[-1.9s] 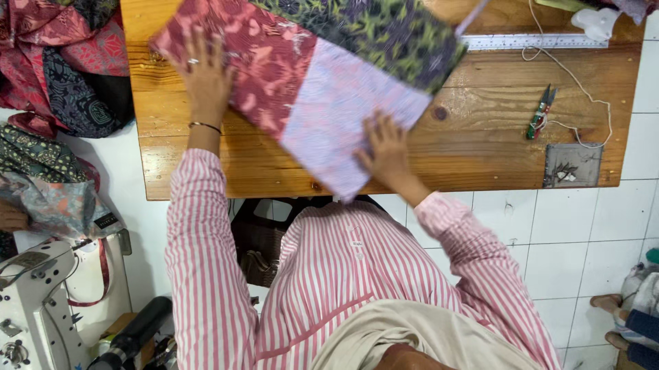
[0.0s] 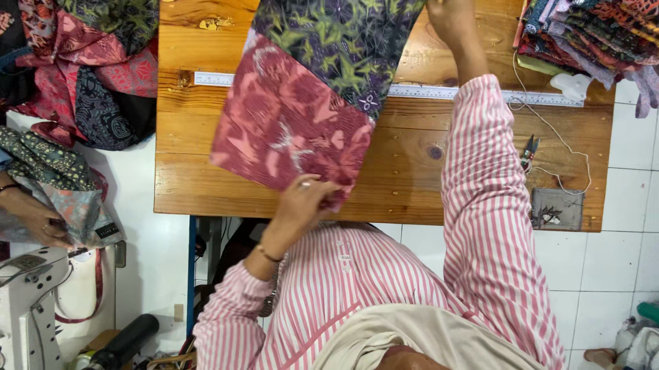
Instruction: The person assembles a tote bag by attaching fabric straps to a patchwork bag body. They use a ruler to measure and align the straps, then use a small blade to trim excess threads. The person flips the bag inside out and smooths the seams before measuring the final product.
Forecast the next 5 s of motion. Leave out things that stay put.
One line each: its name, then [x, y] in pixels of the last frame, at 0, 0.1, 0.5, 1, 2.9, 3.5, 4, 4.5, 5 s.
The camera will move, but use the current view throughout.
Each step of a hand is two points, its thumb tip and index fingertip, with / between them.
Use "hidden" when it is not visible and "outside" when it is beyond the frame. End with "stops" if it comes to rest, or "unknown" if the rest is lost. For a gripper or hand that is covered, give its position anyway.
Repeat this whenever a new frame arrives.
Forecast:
green, red and lilac patchwork tote bag: [314, 87] [322, 100] [339, 148] [336, 25] hidden hidden hidden hidden hidden
yellow, blue and orange patchwork tote bag with black lining: [12, 49] [12, 49] [12, 49] [12, 49] [21, 21] [350, 145] [480, 110] [369, 141] [391, 286]
left hand: [338, 208]/[338, 185] [375, 223]/[389, 184] [291, 149]/[266, 126] [262, 66]/[259, 56] [94, 24]/[101, 22] [291, 162]/[294, 126] [260, 95]/[258, 91] [258, 131]/[252, 121] [346, 282]/[333, 266]

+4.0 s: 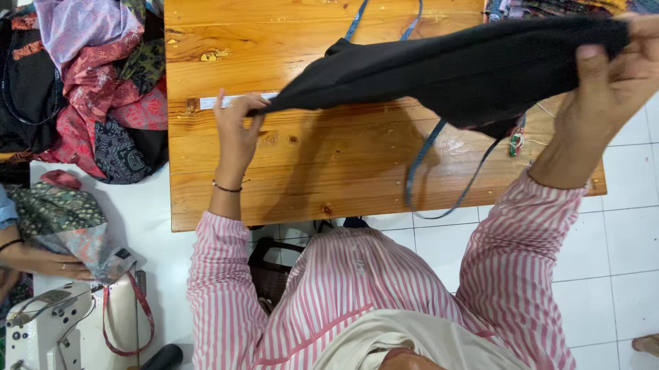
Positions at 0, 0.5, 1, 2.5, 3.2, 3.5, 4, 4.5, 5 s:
yellow, blue and orange patchwork tote bag with black lining: [463, 77] [365, 129] [394, 243] [269, 277] [402, 234] [463, 290] [373, 245] [657, 322] [552, 325]
left hand: [260, 115]/[258, 110] [263, 146]/[256, 136] [366, 257]/[351, 242] [150, 365]/[153, 363] [302, 184]/[299, 180] [448, 252]/[446, 248] [395, 212]/[385, 205] [478, 203]/[482, 205] [469, 191]/[474, 188]
right hand: [557, 57]/[578, 49] [467, 148]/[477, 123] [466, 233]/[476, 228] [391, 213]/[389, 190] [510, 313]/[516, 317] [532, 340]/[571, 315] [505, 313]/[502, 302] outside outside

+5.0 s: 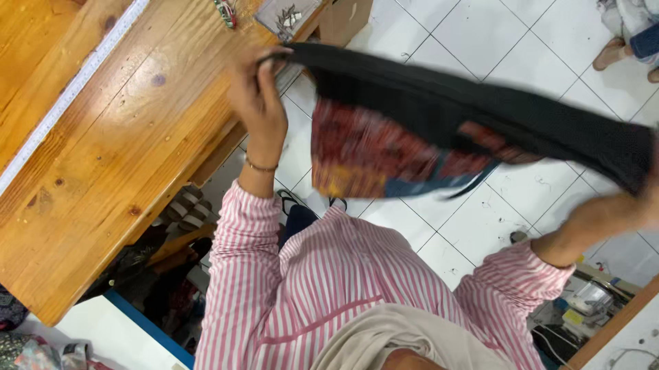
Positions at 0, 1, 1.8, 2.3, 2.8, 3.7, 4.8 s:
yellow, blue and orange patchwork tote bag with black lining: [443, 123] [186, 150] [230, 165] [222, 168] [225, 164] [85, 86] [225, 138]
left hand: [272, 81]/[274, 74] [44, 221]/[48, 223] [156, 173]/[123, 162] [165, 131]/[145, 121] [16, 152]/outside outside [199, 177]/[194, 168]
right hand: [581, 152]/[596, 140] [190, 16]/[196, 19] [214, 93]/[200, 56] [181, 41]/[186, 37] [244, 10]/[246, 17] outside [234, 168]/[213, 145]

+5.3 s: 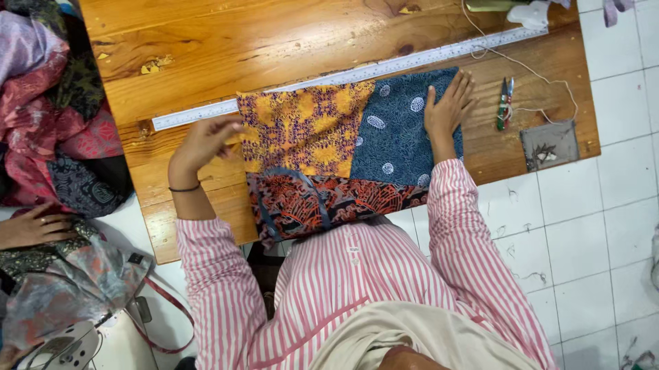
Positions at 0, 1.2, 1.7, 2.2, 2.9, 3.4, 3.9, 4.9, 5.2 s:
yellow, blue and orange patchwork tote bag with black lining: [350, 149] [321, 158] [327, 168] [321, 168] [327, 133] [335, 122] [334, 114] [330, 101] [342, 101]
left hand: [238, 129]/[241, 120] [186, 106]/[177, 104] [230, 132]/[200, 112] [283, 216]/[265, 185] [226, 148]/[236, 144] [231, 154]/[231, 140] [265, 66]/[274, 73] [195, 70]/[217, 45] [219, 104]/[221, 97]
right hand: [431, 82]/[468, 62] [406, 33]/[417, 20] [387, 84]/[407, 51] [391, 190]/[390, 156] [321, 171]/[300, 168] [301, 121]/[301, 122] [302, 134]/[303, 138] [273, 34]/[290, 55] [316, 41]/[311, 44]

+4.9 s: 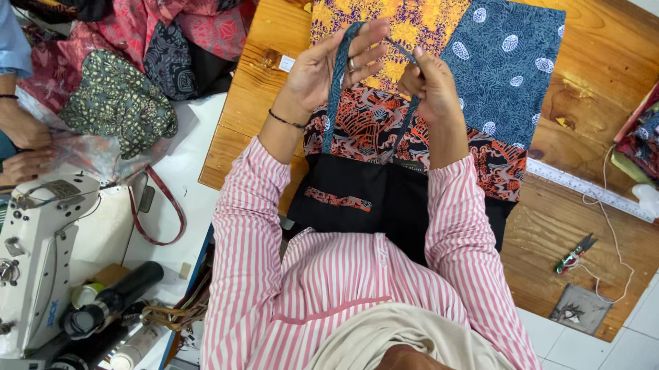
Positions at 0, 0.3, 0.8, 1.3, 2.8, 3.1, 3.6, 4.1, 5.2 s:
yellow, blue and orange patchwork tote bag with black lining: [417, 134] [421, 137] [417, 148] [405, 153] [406, 153] [413, 147] [418, 147] stops
green and red thread snips on a string: [575, 254] [575, 254] [575, 254] [575, 254] [424, 170] [397, 154] stops
left hand: [338, 36]/[372, 27] [325, 69]/[330, 63] [310, 142]/[307, 140] [297, 117]/[295, 114] [365, 142]/[363, 141] [368, 142]/[368, 143] [370, 143]/[371, 145] [373, 145]/[374, 149] [374, 145]/[375, 149]
right hand: [419, 48]/[418, 75] [445, 77]/[437, 74] [508, 198]/[513, 193] [520, 175]/[516, 183] [421, 177]/[428, 174] [386, 161]/[399, 159] [392, 161]/[403, 159] [388, 161]/[397, 163] [391, 163]/[407, 164]

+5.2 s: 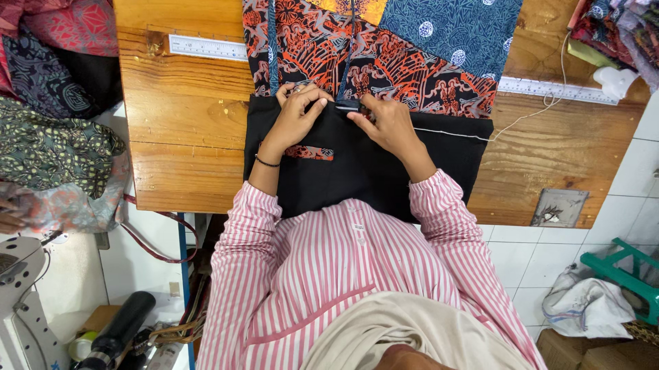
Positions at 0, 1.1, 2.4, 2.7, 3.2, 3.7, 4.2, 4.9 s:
yellow, blue and orange patchwork tote bag with black lining: [376, 87] [374, 88] [376, 102] [377, 99] [383, 94] [384, 94] [384, 91] [385, 88]
green and red thread snips on a string: [354, 107] [351, 111] hidden [378, 151] [350, 145] [351, 146] [349, 145] [356, 113]
left hand: [326, 101]/[329, 104] [328, 104]/[327, 109] [300, 145]/[296, 131] [329, 158]/[319, 157] [336, 162]/[329, 163] [338, 164]/[332, 161] [339, 164]/[333, 159] [307, 158]/[294, 158]
right hand: [349, 115]/[366, 111] [347, 120]/[367, 116] [578, 133]/[571, 137] [375, 156]/[389, 148] [352, 150]/[372, 141] [350, 153]/[370, 143] [347, 151]/[364, 143] [354, 125]/[371, 120]

